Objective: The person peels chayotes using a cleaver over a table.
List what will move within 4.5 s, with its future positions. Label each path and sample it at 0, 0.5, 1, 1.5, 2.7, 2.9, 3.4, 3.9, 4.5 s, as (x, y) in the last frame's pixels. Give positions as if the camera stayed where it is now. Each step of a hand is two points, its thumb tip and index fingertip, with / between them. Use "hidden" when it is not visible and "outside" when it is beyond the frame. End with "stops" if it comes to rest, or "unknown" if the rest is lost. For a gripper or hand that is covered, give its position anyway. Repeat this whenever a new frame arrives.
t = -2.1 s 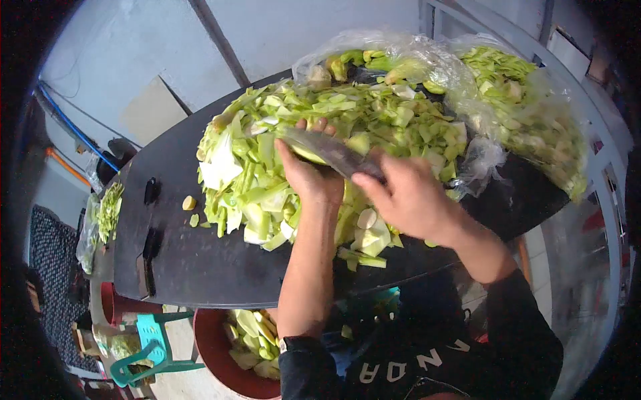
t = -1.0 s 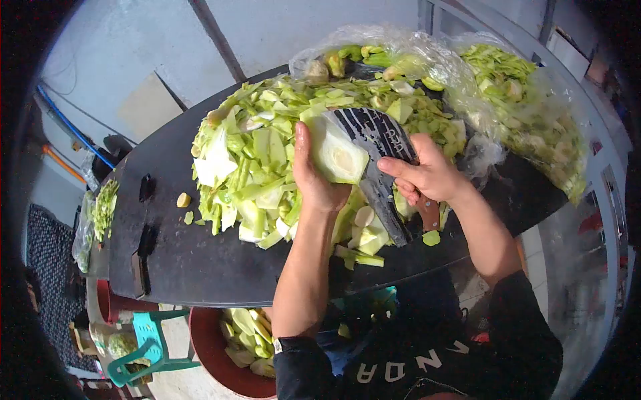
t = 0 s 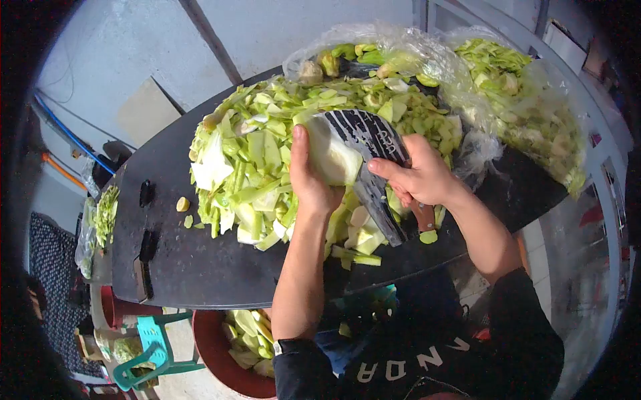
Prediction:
cleaver with wooden handle: (373, 162) (377, 171) (393, 134) (441, 98) (378, 112) (368, 125) (468, 55) (483, 54) (472, 62)
peeled chayote half: (329, 152) (328, 139) (301, 144) (195, 318) hidden hidden hidden hidden hidden
left hand: (291, 128)/(325, 117) (318, 119)/(320, 118) (269, 123)/(310, 110) (183, 323)/(179, 297) (344, 186)/(335, 154) (358, 181)/(353, 149) (344, 136)/(336, 117) (345, 57)/(339, 48) (345, 53)/(346, 50)
right hand: (370, 165)/(385, 174) (368, 159)/(376, 162) (386, 126)/(397, 131) (436, 88)/(442, 93) (395, 138)/(368, 100) (387, 143)/(362, 110) (471, 78)/(467, 56) (495, 81)/(499, 77) (491, 90)/(494, 83)

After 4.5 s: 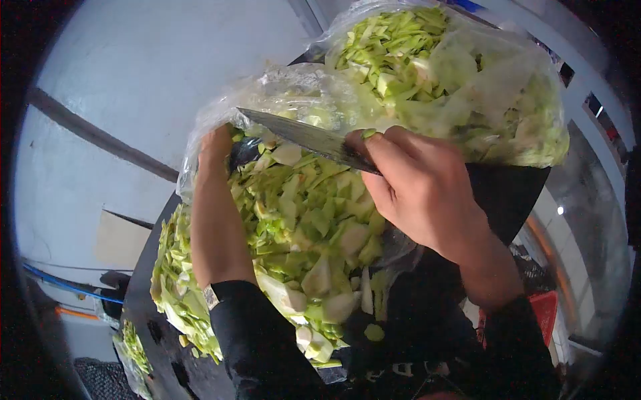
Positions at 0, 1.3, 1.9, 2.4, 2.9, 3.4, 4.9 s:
cleaver with wooden handle: (316, 140) (217, 360) (209, 298) (225, 368) (220, 279) (222, 352) (232, 361)
whole green chayote: hidden (196, 311) (197, 345) (202, 331) (195, 346) (198, 321) (208, 333)
left hand: (228, 137)/(228, 130) (221, 329)/(190, 310) (188, 355)/(190, 326) (209, 352)/(214, 324) (201, 358)/(181, 327) (200, 340)/(195, 319) (199, 345)/(212, 329)
right hand: (372, 167)/(371, 153) (238, 357)/(223, 356) (249, 305)/(231, 302) (254, 363)/(235, 365) (263, 286)/(246, 280) (251, 347)/(233, 347) (256, 352)/(238, 353)

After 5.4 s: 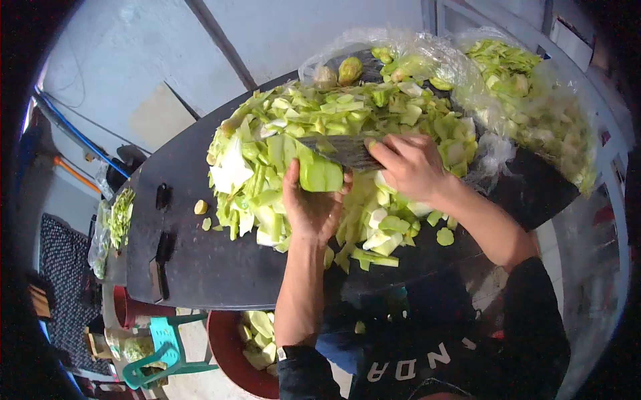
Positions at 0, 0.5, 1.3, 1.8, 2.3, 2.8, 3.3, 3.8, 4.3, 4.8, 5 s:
cleaver with wooden handle: (343, 151) (353, 136) (349, 147) (352, 146) (332, 192) (345, 163) (346, 149) (347, 148) (334, 187) (338, 176) (350, 151)
whole green chayote: (319, 168) (312, 167) (312, 165) (305, 174) (296, 174) (301, 172) (307, 174) (308, 172) (303, 170) (306, 168) (308, 173)
left hand: (286, 163)/(317, 147) (275, 164)/(310, 141) (276, 168)/(303, 143) (270, 176)/(309, 143) (264, 181)/(302, 157) (264, 174)/(288, 147) (279, 179)/(304, 146) (280, 183)/(304, 145) (273, 183)/(301, 153) (273, 177)/(301, 146) (272, 175)/(300, 147)
right hand: (382, 160)/(374, 151) (394, 152)/(386, 141) (383, 161)/(377, 151) (390, 162)/(382, 147) (370, 194)/(356, 181) (377, 172)/(372, 161) (381, 165)/(376, 156) (389, 161)/(380, 149) (368, 184)/(360, 174) (376, 177)/(368, 167) (381, 162)/(374, 152)

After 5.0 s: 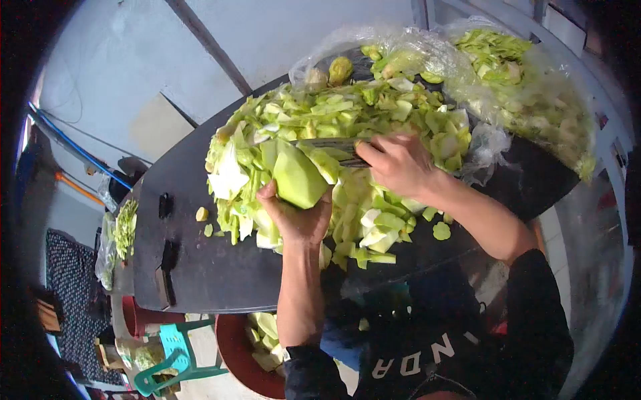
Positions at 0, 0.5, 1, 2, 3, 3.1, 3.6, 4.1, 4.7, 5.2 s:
cleaver with wooden handle: (339, 151) (345, 149) (327, 187) (333, 156) (327, 184) (330, 177) (332, 156) (323, 186) (324, 183) (323, 167)
whole green chayote: (298, 176) (299, 178) (294, 174) (299, 180) (292, 174) (293, 175) (301, 187) (293, 174) (294, 176) (304, 190)
left hand: (264, 180)/(289, 151) (258, 180)/(294, 149) (257, 177)/(296, 153) (260, 178)/(291, 152) (257, 183)/(285, 161) (267, 179)/(287, 158) (263, 183)/(297, 153) (256, 177)/(294, 157) (261, 167)/(296, 156) (261, 166)/(297, 153)
right hand: (371, 160)/(362, 150) (374, 155)/(370, 149) (360, 183)/(347, 177) (368, 163)/(363, 157) (362, 183)/(354, 173) (363, 178)/(356, 170) (372, 167)/(363, 156) (356, 189)/(349, 178) (360, 180)/(352, 170) (366, 167)/(359, 161)

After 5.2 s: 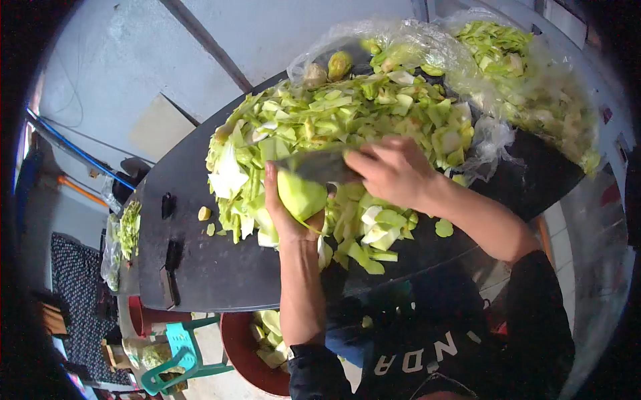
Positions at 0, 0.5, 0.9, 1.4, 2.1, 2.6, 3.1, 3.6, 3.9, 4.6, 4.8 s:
cleaver with wooden handle: (320, 165) (316, 193) (322, 174) (325, 168) (318, 178) (325, 186) (336, 141) (318, 193) (321, 176) (319, 185) (336, 139)
whole green chayote: (301, 189) (288, 180) (289, 192) (285, 184) (283, 184) (292, 175) (288, 181) (285, 181) (284, 178) (297, 175) (286, 180)
left hand: (258, 166)/(294, 152) (254, 178)/(291, 161) (253, 179)/(280, 154) (249, 174)/(276, 156) (251, 175)/(282, 155) (262, 171)/(293, 152) (258, 170)/(286, 152) (255, 180)/(283, 156) (252, 178)/(278, 154) (267, 172)/(293, 157) (257, 170)/(280, 152)
right hand: (365, 165)/(358, 159) (354, 192)/(343, 181) (361, 176)/(353, 165) (363, 173)/(356, 163) (352, 179)/(345, 171) (356, 183)/(347, 174) (374, 150)/(365, 141) (348, 191)/(341, 181) (359, 179)/(352, 171) (357, 176)/(347, 168) (375, 149)/(366, 142)

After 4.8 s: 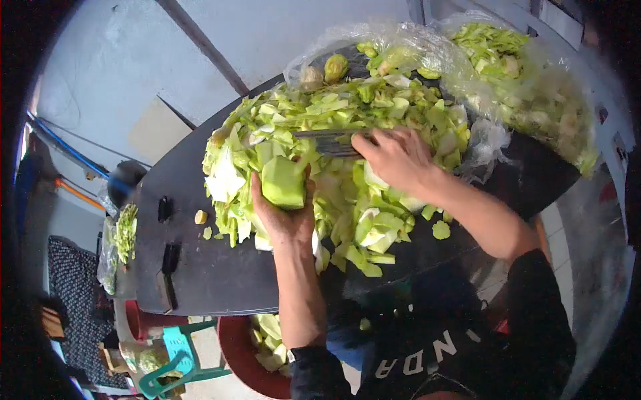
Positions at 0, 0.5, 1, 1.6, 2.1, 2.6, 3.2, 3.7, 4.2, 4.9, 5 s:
cleaver with wooden handle: (334, 142) (314, 197) (319, 180) (319, 172) (357, 101) (344, 121) (340, 142) (346, 149) (366, 124) (363, 125) (358, 131)
whole green chayote: (283, 183) (286, 180) (291, 186) (290, 194) (288, 165) (310, 140) (315, 155) (325, 165) (338, 160) (343, 159) (347, 160)
left hand: (254, 173)/(278, 155) (256, 182)/(287, 163) (260, 175)/(286, 159) (260, 179)/(285, 161) (257, 166)/(277, 148) (279, 128)/(300, 115) (283, 143)/(295, 134) (284, 150)/(298, 140) (362, 164)/(347, 132) (367, 158)/(351, 131) (372, 161)/(359, 135)
right hand: (372, 152)/(363, 145) (345, 193)/(338, 185) (352, 178)/(345, 171) (354, 177)/(347, 170) (377, 127)/(381, 120) (374, 141)/(385, 142) (358, 162)/(366, 158) (352, 171)/(365, 168) (372, 189)/(371, 142) (367, 193)/(365, 149) (371, 191)/(369, 150)

